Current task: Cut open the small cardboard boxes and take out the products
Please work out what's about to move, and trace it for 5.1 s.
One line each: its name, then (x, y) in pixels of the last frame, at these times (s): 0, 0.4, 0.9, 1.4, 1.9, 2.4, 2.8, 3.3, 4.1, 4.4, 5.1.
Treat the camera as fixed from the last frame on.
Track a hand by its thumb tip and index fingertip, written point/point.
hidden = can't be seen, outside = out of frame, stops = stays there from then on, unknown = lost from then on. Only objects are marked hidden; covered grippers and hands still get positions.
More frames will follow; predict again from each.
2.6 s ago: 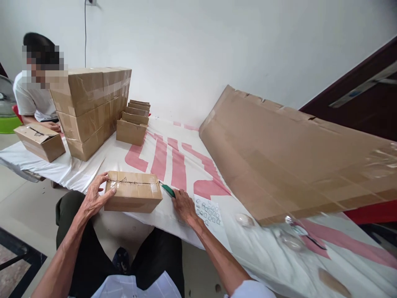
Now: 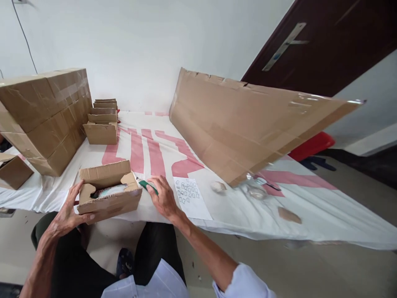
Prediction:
green utility knife: (148, 186) (157, 186) (148, 227) (161, 231) (164, 228) (175, 214) (155, 186) (160, 187) stops
left hand: (92, 211)/(84, 181) (84, 203)/(77, 190) (143, 209)/(138, 210) (154, 216)/(145, 230) (158, 217)/(145, 229) (145, 219)/(138, 229) (142, 221)/(137, 233) (143, 217)/(139, 223) (161, 214)/(156, 219) (170, 218)/(163, 226) (180, 222)/(169, 231)
right hand: (146, 190)/(142, 187) (159, 186)/(153, 192) (156, 226)/(142, 234) (167, 229)/(155, 239) (173, 227)/(154, 231) (183, 211)/(170, 217) (153, 190)/(153, 185) (146, 186)/(144, 190) (165, 209)/(159, 214) (178, 213)/(171, 219) (186, 213)/(180, 219)

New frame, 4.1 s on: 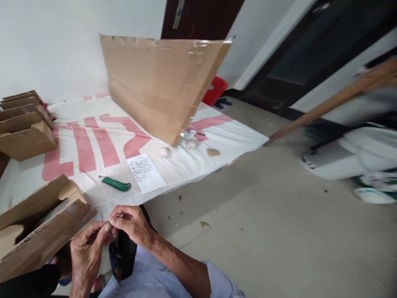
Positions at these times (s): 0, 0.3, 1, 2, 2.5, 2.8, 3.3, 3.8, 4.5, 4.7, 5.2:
left hand: (110, 225)/(110, 229) (122, 222)/(121, 230) (131, 221)/(129, 230) (126, 227)/(127, 232) (127, 231)/(129, 234) (126, 234)/(128, 235) (125, 235)/(127, 236) (124, 237)/(127, 238) (120, 247)/(123, 247) (77, 265)/(82, 263) outside/(7, 242)
right hand: (108, 221)/(111, 223) (126, 215)/(127, 219) (134, 208)/(134, 213) (164, 154)/(162, 153) (163, 152)/(164, 153) (164, 154)/(166, 151) (162, 153)/(163, 151) (155, 154)/(156, 153) (159, 145)/(160, 148) (157, 147)/(157, 149) (114, 163)/(114, 167)

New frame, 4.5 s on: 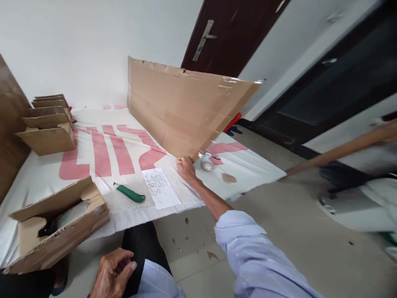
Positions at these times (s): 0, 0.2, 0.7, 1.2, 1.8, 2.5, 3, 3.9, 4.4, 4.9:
small cardboard box: (61, 223) (61, 223) (71, 219) (77, 231) (82, 231) (81, 229) (75, 228) stops
pink pack of wet wipes: (68, 217) (68, 217) (68, 217) (68, 217) (76, 228) (73, 231) (63, 206) (44, 166) (59, 180) (33, 141)
left hand: (134, 260)/(135, 260) (95, 270)/(98, 269) (5, 239)/(27, 230) (47, 275)/(31, 221) (50, 277)/(30, 224) (56, 278)/(37, 220) (42, 264)/(12, 212) outside/(17, 165) (35, 184)/(43, 185) outside
right hand: (176, 160)/(176, 164) (174, 162)/(173, 164) (136, 170)/(135, 174) (94, 251)/(97, 260) (92, 223)/(89, 218) (85, 231)/(75, 224) (66, 208)/(50, 186) (59, 158)/(63, 159) (66, 160)/(76, 172) (40, 136)/(47, 129)

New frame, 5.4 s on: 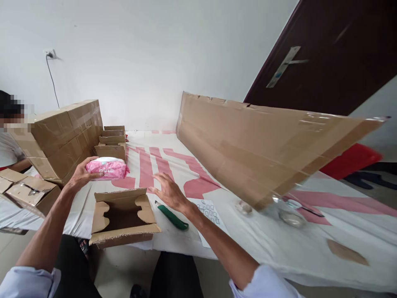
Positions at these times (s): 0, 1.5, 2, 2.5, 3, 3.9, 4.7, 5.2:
small cardboard box: (124, 219) (124, 219) (124, 218) (112, 165) (111, 164) hidden (109, 155) (109, 155)
green utility knife: (172, 217) (168, 206) (169, 208) (170, 206) (170, 206) (170, 207) (169, 215) (168, 213)
pink pack of wet wipes: (107, 169) (118, 150) (118, 150) (118, 150) (118, 150) hidden hidden hidden
small cardboard box: (34, 196) (34, 196) (34, 196) (34, 196) (34, 196) (34, 196) (43, 196) (43, 197)
left hand: (104, 175)/(100, 160) (122, 166)/(121, 161) (120, 210)/(125, 199) (113, 156)/(113, 150) (123, 178)/(120, 180) unknown
right hand: (150, 188)/(148, 179) (171, 213)/(171, 211) (171, 213)/(171, 213) (171, 211)/(171, 211) (172, 212)/(171, 212) (172, 211)/(171, 212) (169, 218)/(171, 218) (169, 216)/(171, 217)

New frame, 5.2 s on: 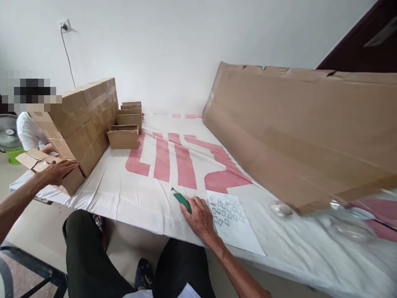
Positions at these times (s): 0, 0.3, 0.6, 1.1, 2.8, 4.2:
green utility knife: (182, 200) (181, 200) (182, 202) (183, 203) (189, 218) hidden
small cardboard box: (61, 175) (95, 189) (125, 198) (125, 199) (147, 202) (143, 202)
left hand: (64, 181)/(79, 166) (108, 192)/(115, 171) (129, 200)/(130, 167) (112, 203)/(107, 173) (138, 230)/(126, 188) (157, 228)/(142, 184)
right hand: (183, 203)/(184, 204) (183, 203)/(184, 204) (183, 204)/(184, 203) (184, 205)/(183, 202) (181, 190)/(180, 189) (145, 197)/(147, 201)

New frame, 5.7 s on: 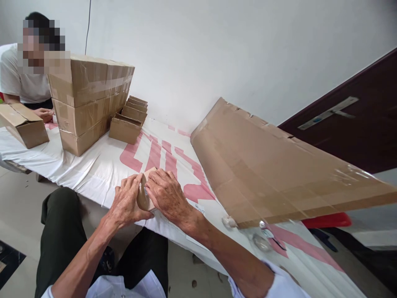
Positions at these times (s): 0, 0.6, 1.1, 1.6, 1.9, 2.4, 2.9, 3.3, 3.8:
left hand: (150, 216)/(146, 174) (151, 216)/(147, 175) (152, 216)/(148, 175) (151, 217)/(148, 175) (152, 216)/(147, 176) (152, 215)/(148, 176) (152, 214)/(149, 175) (151, 209)/(148, 173) (149, 201)/(143, 167)
right hand: (149, 183)/(145, 186) (150, 185)/(146, 188) (151, 186)/(146, 188) (152, 184)/(147, 187) (154, 185)/(147, 186) (151, 184)/(147, 186) (152, 184)/(146, 185) (151, 181)/(146, 180) (184, 167)/(175, 173)

